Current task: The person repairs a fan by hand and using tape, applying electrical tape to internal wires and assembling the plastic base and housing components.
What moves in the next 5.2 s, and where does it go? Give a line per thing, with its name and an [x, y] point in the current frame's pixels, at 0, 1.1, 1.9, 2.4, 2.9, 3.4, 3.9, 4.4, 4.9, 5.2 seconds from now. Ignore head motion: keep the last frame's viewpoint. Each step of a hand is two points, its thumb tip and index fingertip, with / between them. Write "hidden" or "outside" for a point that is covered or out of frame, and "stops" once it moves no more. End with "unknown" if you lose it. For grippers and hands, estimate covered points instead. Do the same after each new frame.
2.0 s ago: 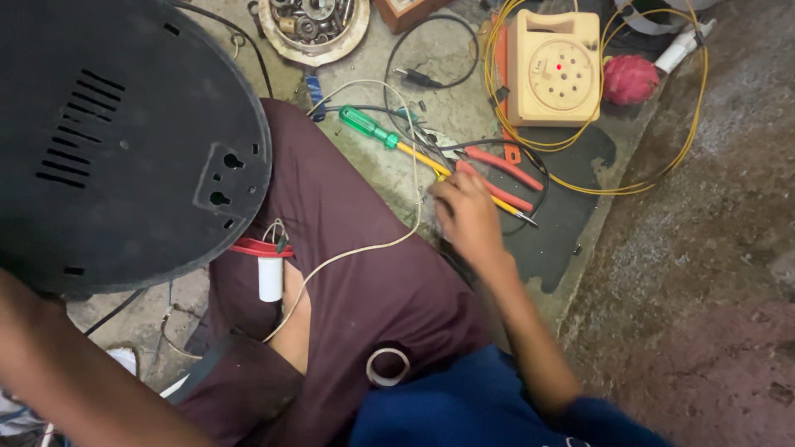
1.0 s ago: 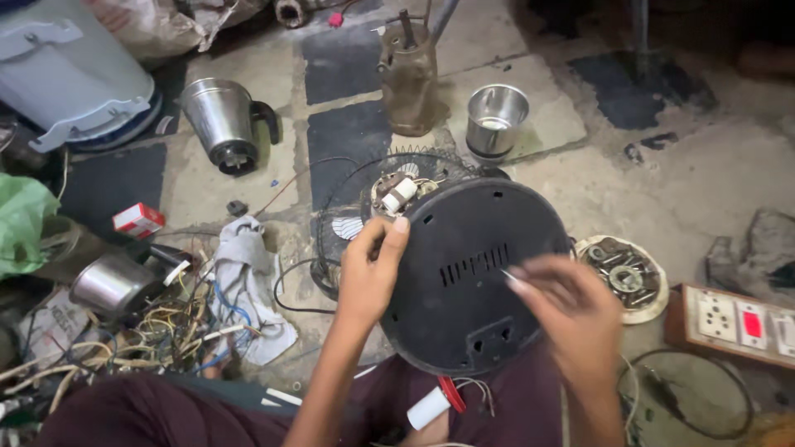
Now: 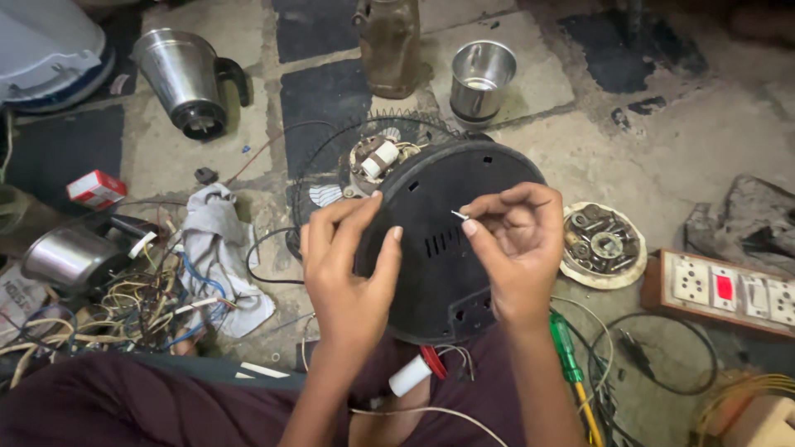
round black plastic base cover with vent slots: [455, 242] [505, 306] [523, 314] [515, 323] [464, 303] [480, 306] outside outside [374, 421] [346, 393]
small silver screw: [460, 215] [528, 309] [553, 321] hidden hidden hidden hidden hidden hidden hidden
left hand: [392, 231]/[377, 199] [489, 367]/[495, 306] [490, 391]/[497, 336] [486, 392]/[497, 333] [453, 338]/[456, 286] [462, 350]/[458, 300] outside outside [255, 397]/[289, 360] [238, 391]/[269, 353]
right hand: [467, 223]/[507, 191] [537, 323]/[583, 300] [552, 335]/[607, 321] [534, 334]/[607, 327] [489, 278]/[498, 224] [509, 254]/[514, 212] [719, 374]/[702, 319] [496, 343]/[487, 330] [471, 298]/[488, 291] [483, 295]/[487, 285]

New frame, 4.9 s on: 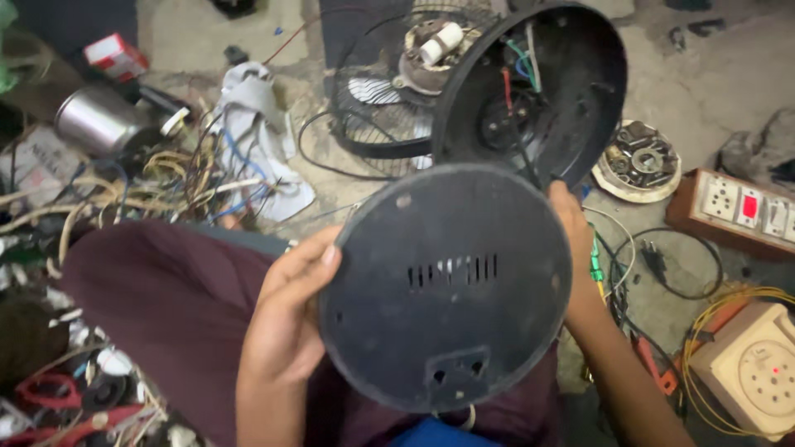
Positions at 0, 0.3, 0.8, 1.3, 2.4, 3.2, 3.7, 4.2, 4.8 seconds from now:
round black plastic base cover with vent slots: [447, 286] [421, 258] [420, 267] [437, 244] [448, 323] [434, 339] [435, 332] stops
small silver screw: hidden hidden [559, 208] [552, 209] [454, 250] [519, 248] [505, 256] [501, 253] [498, 252]
left hand: [333, 248]/[361, 222] [316, 240]/[341, 212] [307, 252]/[332, 222] [326, 233]/[351, 205] [377, 314]/[396, 243] [341, 326]/[397, 249] [391, 246]/[464, 246] [392, 277]/[452, 270] [445, 246]/[484, 237]
right hand: [529, 201]/[546, 197] [538, 200]/[544, 191] [569, 215]/[570, 209] [562, 215]/[564, 204] [468, 264]/[467, 249] [525, 255]/[526, 245] [513, 266]/[519, 256] [505, 257]/[531, 248] [526, 247]/[535, 226]

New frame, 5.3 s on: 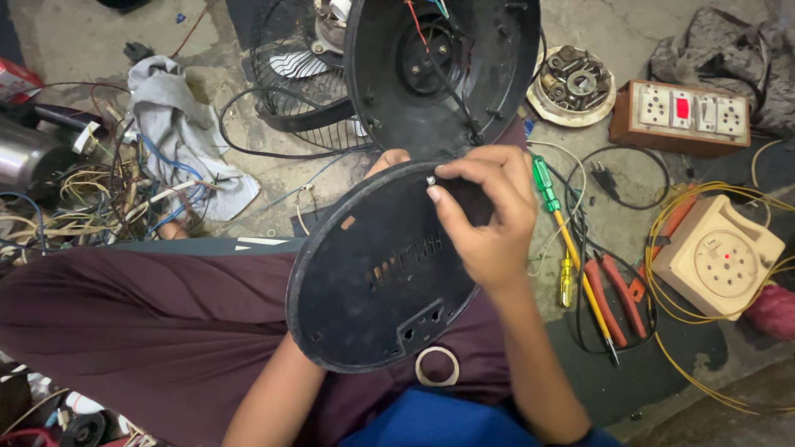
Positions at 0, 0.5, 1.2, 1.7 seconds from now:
round black plastic base cover with vent slots: [390, 266] [374, 287] [356, 292] [363, 298]
small silver screw: [431, 180] [396, 243] [320, 262] [341, 248]
left hand: [378, 196]/[403, 177] [348, 214]/[368, 205] [314, 268]/[328, 235] [325, 259]/[335, 234]
right hand: [438, 193]/[448, 175] [406, 242]/[415, 228] [334, 266]/[338, 255] [346, 249]/[355, 221]

